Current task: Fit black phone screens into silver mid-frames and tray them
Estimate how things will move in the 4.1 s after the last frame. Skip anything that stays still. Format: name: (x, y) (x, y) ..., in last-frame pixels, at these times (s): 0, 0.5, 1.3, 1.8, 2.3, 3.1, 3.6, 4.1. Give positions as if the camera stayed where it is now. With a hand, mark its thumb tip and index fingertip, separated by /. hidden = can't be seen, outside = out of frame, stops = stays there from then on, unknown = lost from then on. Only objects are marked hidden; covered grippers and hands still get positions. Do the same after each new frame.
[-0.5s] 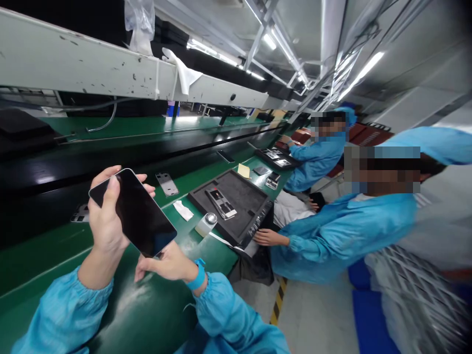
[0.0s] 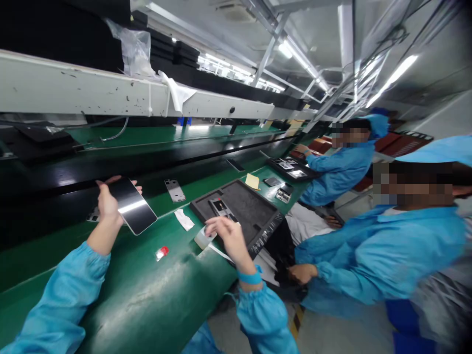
black-screen phone in silver frame: (132, 205) (186, 184) stops
silver phone mid-frame: (174, 190) (174, 190) (185, 180) (174, 167) (126, 204) (167, 244) (188, 236) (194, 246)
black phone screen: (222, 209) (222, 212) (223, 208) (229, 206) (233, 209) (195, 203) (199, 208) (199, 225)
left hand: (99, 181)/(123, 175) (156, 170)/(149, 171) (199, 178)/(193, 173) (178, 149)/(178, 153) (117, 186)/(127, 189) (168, 255)/(186, 232) (203, 271)/(201, 213) (203, 274)/(208, 224)
right hand: (212, 218)/(204, 223) (225, 216)/(228, 213) (223, 214)/(230, 210) (230, 210)/(237, 210) (240, 205)/(242, 203) (211, 222)/(206, 225) (229, 219)/(213, 198) (226, 207)/(220, 213)

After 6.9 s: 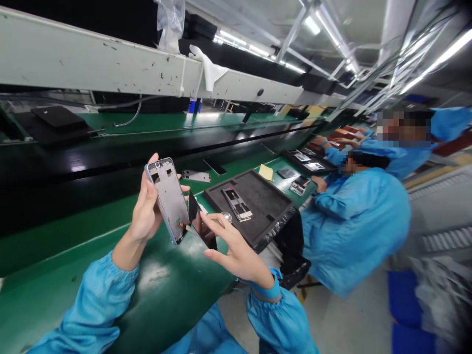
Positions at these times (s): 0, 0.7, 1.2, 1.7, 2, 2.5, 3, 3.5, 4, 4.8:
silver phone mid-frame: (169, 200) (163, 199) (173, 206) (173, 212) (176, 210) (165, 207) (197, 241) (202, 243) (178, 220) (179, 218)
black phone screen: (201, 222) (197, 222) (191, 209) (181, 212) (183, 211) (174, 203) (198, 244) (202, 245) (178, 220) (179, 218)
left hand: (152, 177)/(155, 154) (146, 189)/(150, 158) (174, 199)/(163, 170) (180, 207)/(171, 175) (185, 206)/(176, 177) (171, 183)/(172, 169) (197, 201)/(215, 210) (212, 206)/(213, 213) (156, 170)/(170, 175) (137, 176)/(165, 178)
right hand: (200, 252)/(195, 214) (197, 254)/(192, 213) (189, 236)/(187, 194) (180, 245)/(179, 200) (179, 241)/(181, 195) (175, 233)/(171, 201) (219, 203)/(193, 221) (224, 204)/(209, 227) (204, 246)/(195, 258) (188, 264)/(181, 269)

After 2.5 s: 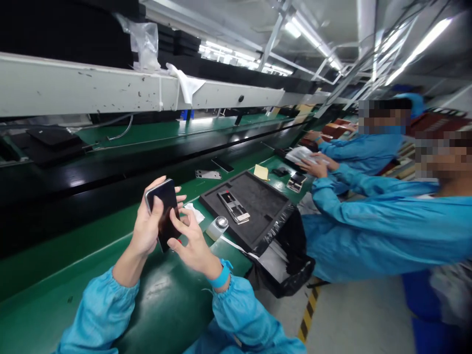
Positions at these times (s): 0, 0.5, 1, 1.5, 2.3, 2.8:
silver phone mid-frame: (156, 218) (189, 251) (195, 251) (169, 230) (170, 229) (163, 227)
black phone screen: (165, 213) (188, 254) (193, 252) (167, 228) (168, 227) (165, 226)
left hand: (158, 195)/(162, 179) (185, 210)/(205, 217) (201, 214)/(205, 220) (142, 183)/(159, 186) (124, 190)/(153, 190) (149, 192)/(147, 188)
right hand: (168, 244)/(164, 211) (207, 211)/(186, 229) (214, 211)/(203, 234) (196, 255)/(191, 268) (181, 276)/(177, 281) (169, 273)/(170, 291)

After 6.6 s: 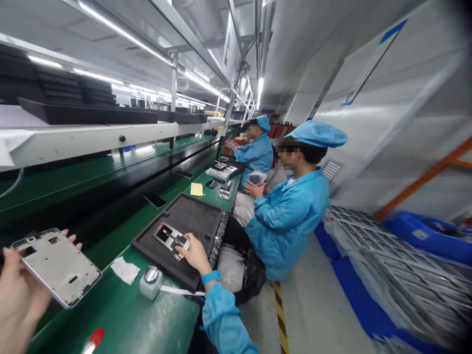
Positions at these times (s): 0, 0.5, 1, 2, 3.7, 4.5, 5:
silver phone mid-frame: (57, 266) (45, 300) outside (109, 318) outside outside outside
black phone screen: (172, 239) (175, 234) (163, 242) (106, 284) (23, 272) (92, 315) (104, 310)
left hand: (6, 241)/(59, 235) (6, 267)/(59, 246) (42, 288)/(110, 259) (102, 342)/(125, 277) outside/(36, 261) outside/(96, 289) outside/(88, 285)
right hand: (178, 249)/(181, 240) (183, 233)/(189, 239) unknown

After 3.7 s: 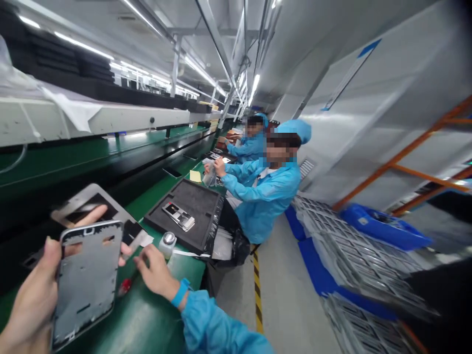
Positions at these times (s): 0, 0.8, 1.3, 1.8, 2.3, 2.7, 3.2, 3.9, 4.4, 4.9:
silver phone mid-frame: (87, 281) (118, 296) (120, 293) (109, 296) (93, 252) (85, 256) (104, 259) (106, 258) (139, 284) (133, 292)
black phone screen: (100, 213) (152, 245) (159, 243) (164, 243) (154, 254) (143, 259) (124, 250) (117, 247) (140, 286) (134, 294)
left hand: (58, 224)/(99, 210) (96, 242)/(154, 229) (96, 235)/(151, 224) (77, 237)/(140, 222) (35, 234)/(78, 202) (43, 238)/(76, 209) (99, 238)/(99, 217) (102, 225)/(115, 207) (128, 234)/(153, 237) (122, 239)/(149, 243)
right hand: (129, 254)/(135, 260) (178, 251)/(151, 274) (177, 254)/(163, 273) (179, 264)/(152, 275) (159, 291)/(149, 251) (151, 295)/(141, 253) (122, 288)/(124, 237) (110, 298)/(117, 247) (158, 230)/(158, 256) (152, 235)/(158, 267)

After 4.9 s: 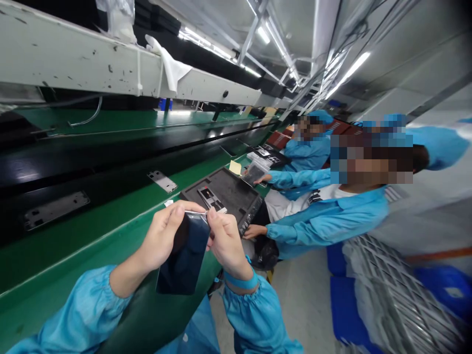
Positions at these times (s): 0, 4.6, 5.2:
black phone screen: (184, 253) (171, 171) (171, 171)
silver phone mid-frame: (162, 181) (98, 193) (155, 235)
left hand: (186, 202)/(202, 215) (56, 167)/(96, 160) (136, 196)/(174, 212)
right hand: (209, 208)/(201, 238) (207, 208)/(217, 205) (221, 201)/(219, 212)

